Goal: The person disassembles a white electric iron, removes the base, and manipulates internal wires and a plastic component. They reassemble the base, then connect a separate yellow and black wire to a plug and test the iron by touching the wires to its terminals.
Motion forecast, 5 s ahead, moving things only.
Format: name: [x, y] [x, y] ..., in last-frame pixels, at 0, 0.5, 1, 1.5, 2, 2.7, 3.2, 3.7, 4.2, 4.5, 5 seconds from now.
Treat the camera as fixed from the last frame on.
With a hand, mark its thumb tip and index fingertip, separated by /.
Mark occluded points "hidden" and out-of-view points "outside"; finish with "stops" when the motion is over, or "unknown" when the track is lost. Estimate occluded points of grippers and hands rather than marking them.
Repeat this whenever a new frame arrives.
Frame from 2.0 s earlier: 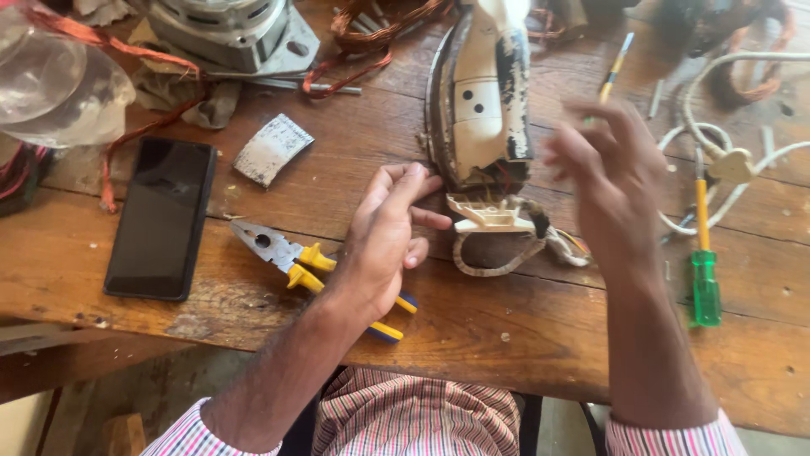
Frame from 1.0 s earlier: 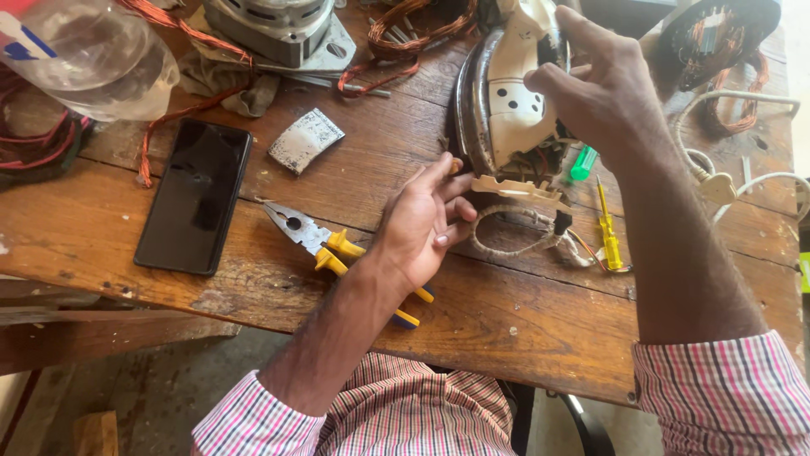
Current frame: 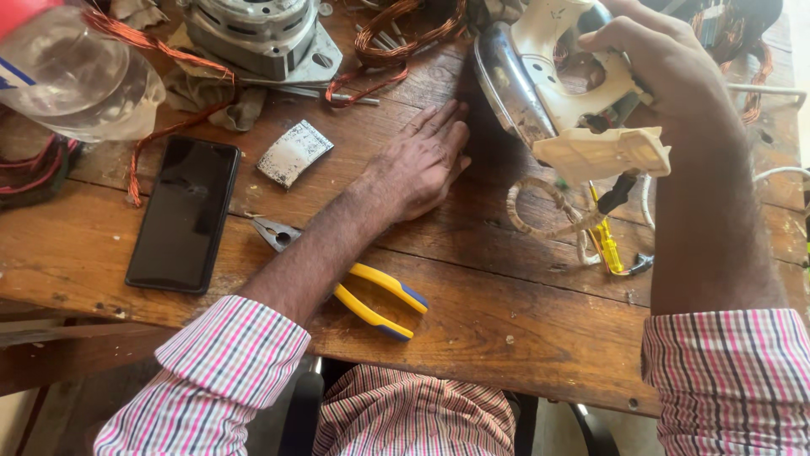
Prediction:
white electric iron: [557, 73] [555, 74] [528, 91] [524, 146] [512, 183] stops
cream plastic rear cover: [602, 153] [596, 157] [551, 186] [543, 263] [522, 310] [513, 322] [513, 321] [509, 322] [501, 323] stops
small orange plastic piece: hidden hidden hidden hidden [519, 386] [491, 282] [498, 282] [505, 282] [490, 274] [490, 271] hidden
left hand: [466, 160]/[459, 126] [467, 159]/[459, 124] [446, 162]/[434, 151] [530, 357]/[515, 344] [528, 407]/[515, 377] [490, 299]/[484, 275] [502, 289]/[509, 276] [496, 291]/[500, 284] [482, 279]/[483, 269] [483, 275]/[488, 263] [493, 283]/[502, 260]
right hand: [599, 45]/[580, 30] [595, 45]/[579, 8] [554, 67]/[549, 2] [549, 139]/[568, 60] [519, 196]/[552, 113] [538, 362]/[544, 313] [549, 352]/[553, 313] [548, 352]/[547, 312] [555, 288]/[556, 265] [532, 293]/[536, 272] [525, 292]/[521, 273]

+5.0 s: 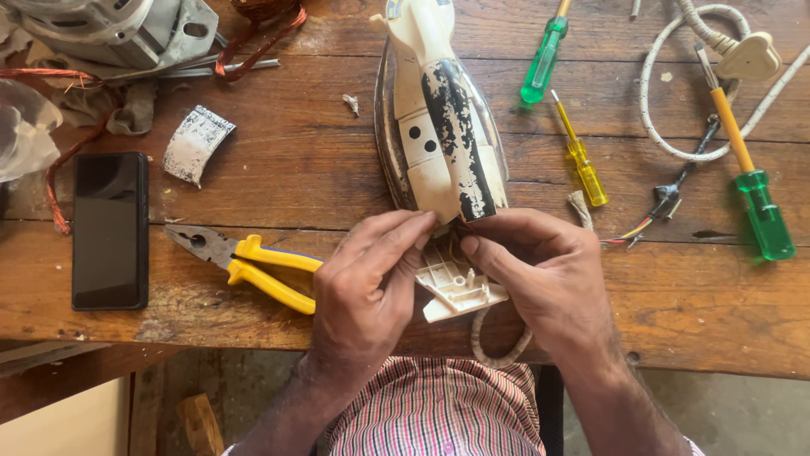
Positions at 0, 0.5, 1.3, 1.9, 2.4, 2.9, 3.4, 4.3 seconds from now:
left hand: [422, 245]/[427, 217] [424, 255]/[426, 221] [431, 247]/[430, 219] [430, 241]/[446, 178] [436, 238]/[451, 170] stops
right hand: [471, 247]/[468, 225] [472, 248]/[469, 222] [474, 238]/[471, 220] [475, 242]/[474, 224] [495, 249]/[491, 226] [480, 245]/[473, 222] [493, 233]/[502, 220] [488, 232]/[506, 226]

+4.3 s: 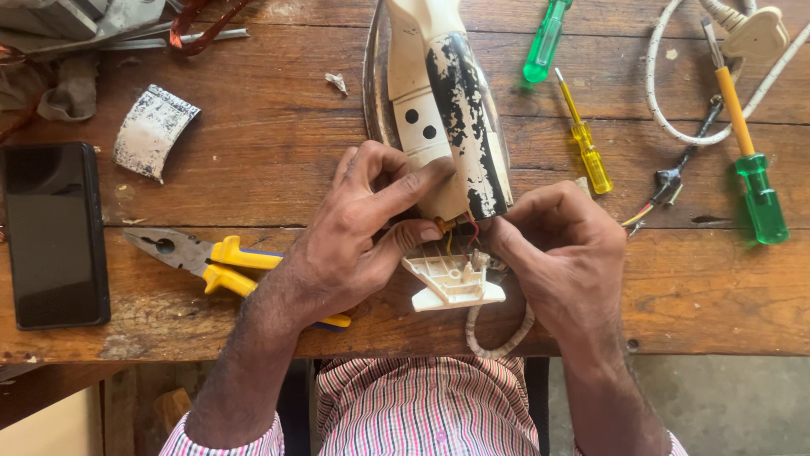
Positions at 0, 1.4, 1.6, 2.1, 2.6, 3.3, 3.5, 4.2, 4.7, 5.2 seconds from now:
cream plastic rear cover: [453, 281] [453, 281] [446, 285] [478, 251] [483, 230] [483, 225] [488, 222] [497, 218] stops
left hand: [432, 229]/[451, 161] [428, 235]/[445, 164] [428, 234]/[449, 162] [434, 233]/[454, 163] [437, 228]/[457, 160] [442, 228]/[462, 154] [452, 236]/[465, 153] [457, 230]/[473, 158] [455, 232]/[442, 208] [447, 234]/[439, 190]
right hand: [491, 224]/[510, 218] [499, 293]/[509, 252] [471, 295]/[488, 258] [509, 238]/[520, 199] [512, 210]/[527, 199] [508, 195]/[530, 200] [511, 194]/[529, 206] [528, 190]/[546, 193] [527, 204]/[552, 201] [529, 188]/[535, 197]

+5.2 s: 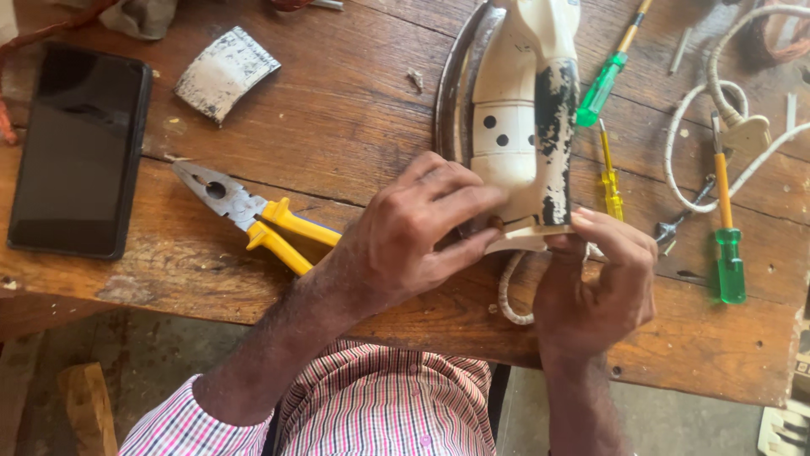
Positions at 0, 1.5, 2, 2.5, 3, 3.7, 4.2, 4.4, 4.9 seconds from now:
white electric iron: [513, 117] [513, 109] [515, 107] [552, 90] [615, 50] [580, 40] [527, 55] [527, 53] [512, 59]
cream plastic rear cover: [532, 237] [536, 223] [538, 221] [572, 224] [609, 133] [572, 138] [514, 163] [505, 158] [480, 163]
small orange plastic piece: [496, 223] hidden hidden hidden [556, 100] [516, 112] hidden hidden hidden
left hand: [494, 243]/[497, 201] [503, 250]/[517, 157] [510, 240]/[516, 155] [536, 240]/[535, 137] [607, 184]/[593, 72] [573, 180]/[564, 64] [510, 187]/[517, 92] [500, 178]/[501, 83] [474, 183]/[478, 93]
right hand: [571, 217]/[582, 225] [513, 231]/[554, 158] [493, 233]/[535, 149] [590, 207]/[577, 142] [683, 96]/[604, 77] [625, 99]/[585, 60] [571, 158]/[561, 102] [526, 214]/[579, 121] [585, 260]/[586, 246]

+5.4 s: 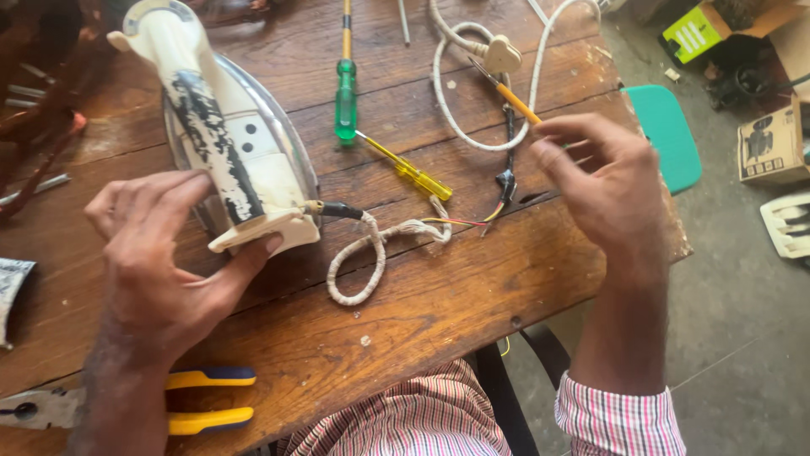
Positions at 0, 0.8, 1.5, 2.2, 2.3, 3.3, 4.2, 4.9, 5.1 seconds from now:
white electric iron: [228, 139] [231, 148] [222, 143] [217, 140] [219, 141] [245, 137] [234, 134] [232, 131] [227, 131]
cream plastic rear cover: [266, 233] [277, 221] [277, 212] [276, 214] [278, 214] [315, 202] stops
small yellow screwdriver: [408, 168] [408, 168] [408, 168] [408, 168] [408, 168] [406, 162] [353, 262] [357, 263] [354, 279]
left hand: [269, 252]/[219, 184] [285, 240]/[226, 169] [284, 231]/[229, 164] [281, 233]/[223, 168] [285, 233]/[227, 168] [321, 218]/[270, 173] [327, 215]/[272, 173] [330, 212]/[274, 172] [327, 217]/[269, 177]
right hand: [539, 147]/[542, 130] [360, 289]/[356, 267] [276, 254]/[276, 234] [272, 253]/[275, 239] [271, 250]/[279, 235] [408, 174]/[418, 152] [363, 278]/[369, 258] [350, 262]/[362, 240] [338, 268]/[357, 247]

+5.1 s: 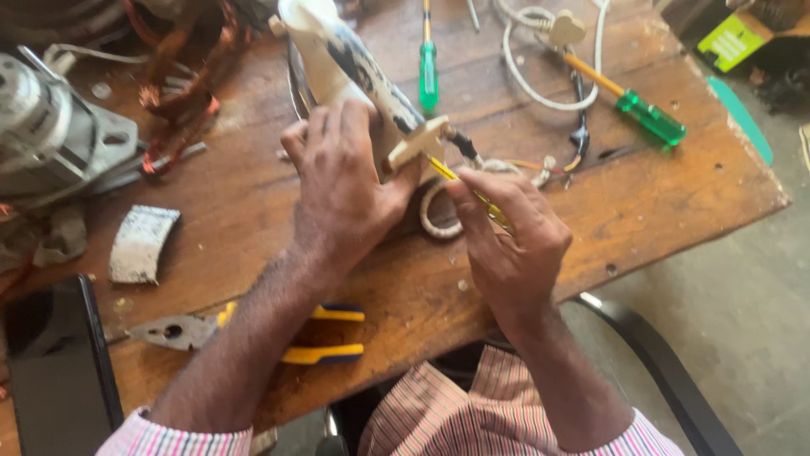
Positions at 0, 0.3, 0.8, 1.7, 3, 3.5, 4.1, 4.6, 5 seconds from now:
small yellow screwdriver: [471, 190] [473, 193] [478, 191] [463, 193] [458, 201] [453, 199] [427, 166] [466, 200] hidden
left hand: [429, 159]/[382, 120] [431, 161]/[382, 119] [423, 157]/[381, 120] [417, 170]/[378, 123] [413, 174]/[378, 125] [416, 177]/[376, 123] [411, 177]/[377, 124] [409, 174]/[376, 128] [402, 182]/[368, 125]
right hand: [453, 185]/[477, 153] [455, 189]/[468, 165] [449, 179]/[470, 156] [457, 186]/[460, 164] [447, 168]/[429, 167] [433, 178]/[427, 184] [424, 177]/[424, 184] [432, 157]/[419, 172] [420, 178]/[423, 186]

